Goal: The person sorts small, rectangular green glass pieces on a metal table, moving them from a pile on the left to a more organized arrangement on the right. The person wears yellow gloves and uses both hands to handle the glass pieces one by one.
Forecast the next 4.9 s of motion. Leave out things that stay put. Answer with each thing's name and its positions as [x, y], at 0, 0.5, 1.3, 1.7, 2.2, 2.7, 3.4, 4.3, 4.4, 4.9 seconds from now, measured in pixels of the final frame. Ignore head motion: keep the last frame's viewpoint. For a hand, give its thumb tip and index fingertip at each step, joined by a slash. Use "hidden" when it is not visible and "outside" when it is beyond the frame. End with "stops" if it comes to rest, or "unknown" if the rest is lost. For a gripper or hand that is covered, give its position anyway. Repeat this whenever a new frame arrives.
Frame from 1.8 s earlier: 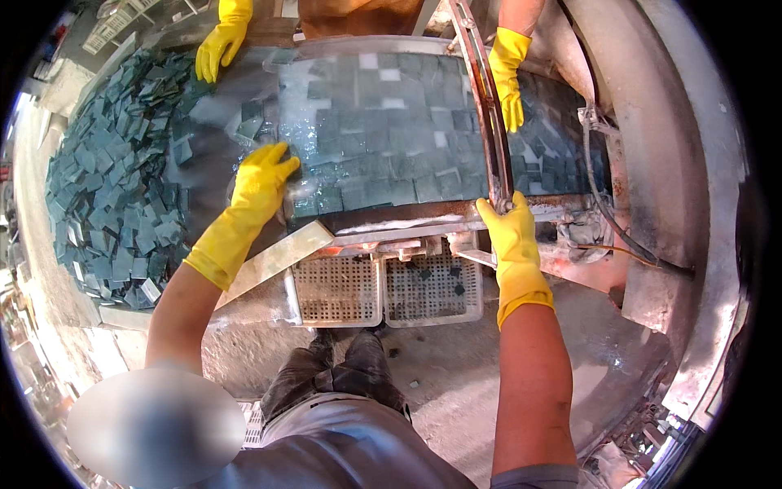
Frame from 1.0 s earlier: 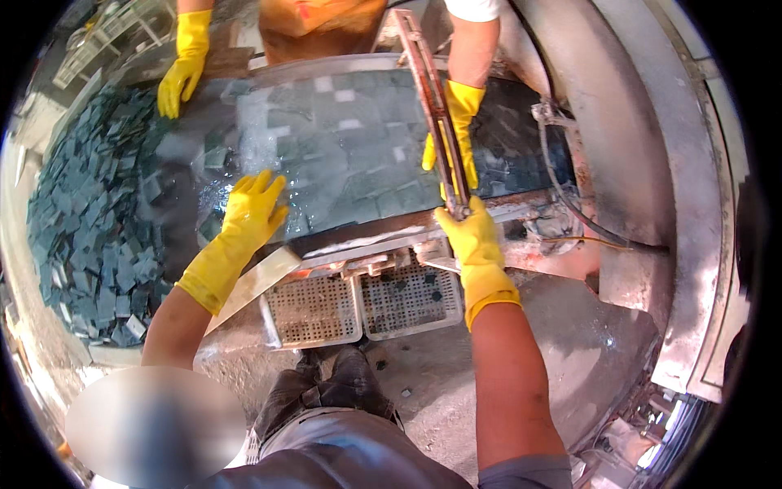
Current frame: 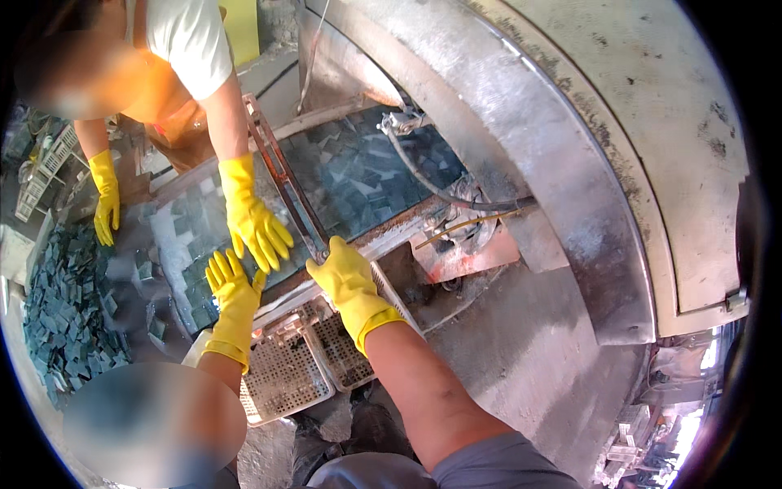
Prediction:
left hand: [261, 274]/[226, 250] [326, 313]/[290, 280] [313, 313]/[295, 271] [189, 332]/[169, 303] [142, 329]/[116, 325] [172, 328]/[144, 306] [202, 292]/[188, 261] [187, 341]/[172, 313] [191, 334]/[179, 311] [191, 288]/[175, 261]
right hand: [309, 261]/[334, 250] [310, 257]/[334, 246] [335, 259]/[355, 247] [343, 258]/[362, 243] stops

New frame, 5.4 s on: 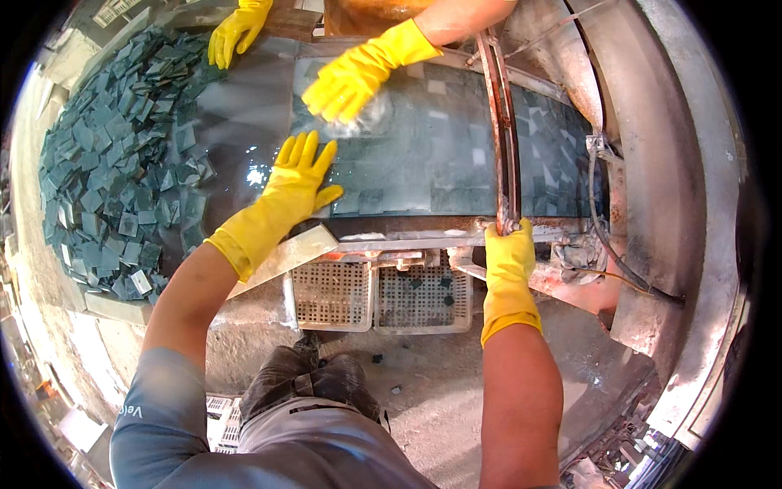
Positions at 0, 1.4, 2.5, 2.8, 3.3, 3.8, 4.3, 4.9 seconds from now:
green glass tile: hidden hidden hidden [269, 171] [298, 194] [298, 194] hidden hidden
left hand: [339, 189]/[332, 143] [283, 204]/[274, 157] [241, 173]/[230, 144] [271, 170]/[254, 136] [234, 169]/[216, 143] [284, 183]/[290, 149] [286, 186]/[290, 150] [276, 155]/[267, 121]

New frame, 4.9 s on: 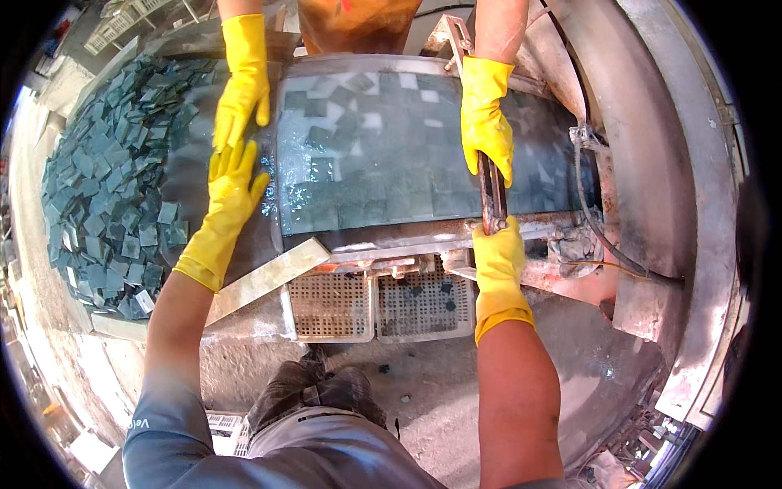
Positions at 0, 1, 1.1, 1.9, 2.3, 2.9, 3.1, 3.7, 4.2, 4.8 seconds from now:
left hand: [266, 175]/[255, 143] [308, 187]/[302, 155] [300, 187]/[296, 155] [307, 173]/[305, 147] [300, 185]/[297, 148] [295, 177]/[295, 146] [291, 175]/[293, 151] [280, 179]/[293, 152] [282, 232]/[294, 206] [261, 193]/[256, 160]

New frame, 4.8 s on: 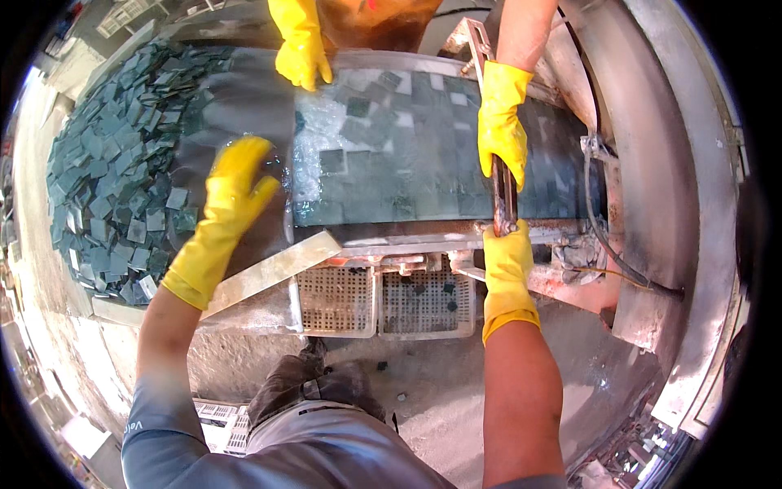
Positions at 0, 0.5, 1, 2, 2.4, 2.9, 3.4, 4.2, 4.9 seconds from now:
green glass tile: [248, 156] [291, 170] hidden hidden hidden hidden hidden hidden hidden
left hand: [271, 183]/[267, 149] [293, 188]/[307, 162] [291, 186]/[305, 158] [199, 168]/[183, 139] [231, 170]/[221, 143] [216, 164]/[194, 142] [267, 186]/[263, 153] [357, 161]/[343, 119] [365, 212]/[370, 170]

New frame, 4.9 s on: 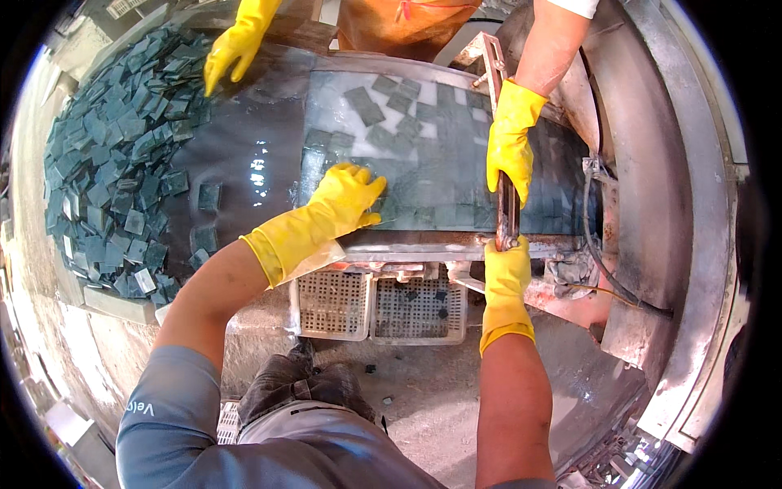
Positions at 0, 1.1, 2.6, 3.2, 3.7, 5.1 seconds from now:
green glass tile: hidden hidden [383, 236] [383, 236] [383, 236] [318, 191]
left hand: [373, 220]/[380, 179] [345, 136]/[338, 125] [306, 184]/[319, 146] [301, 209]/[325, 175] [329, 227]/[362, 195] [305, 199]/[324, 180]

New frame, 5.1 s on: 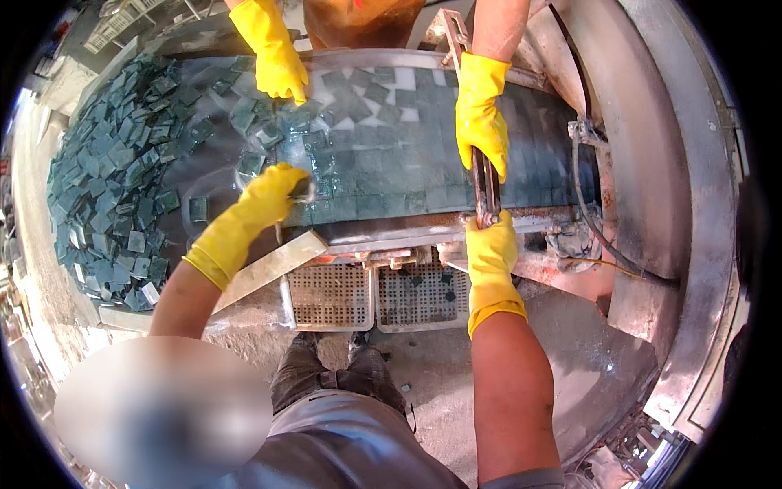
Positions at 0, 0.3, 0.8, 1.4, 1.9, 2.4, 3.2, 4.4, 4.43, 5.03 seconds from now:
left hand: [287, 198]/[303, 177] [278, 174]/[284, 159] [288, 171]/[293, 162] [264, 169]/[253, 141] [288, 168]/[282, 144] [269, 204]/[275, 188] [300, 152]/[302, 146] [316, 170]/[301, 138] [327, 178]/[306, 143] [388, 238]/[376, 194]

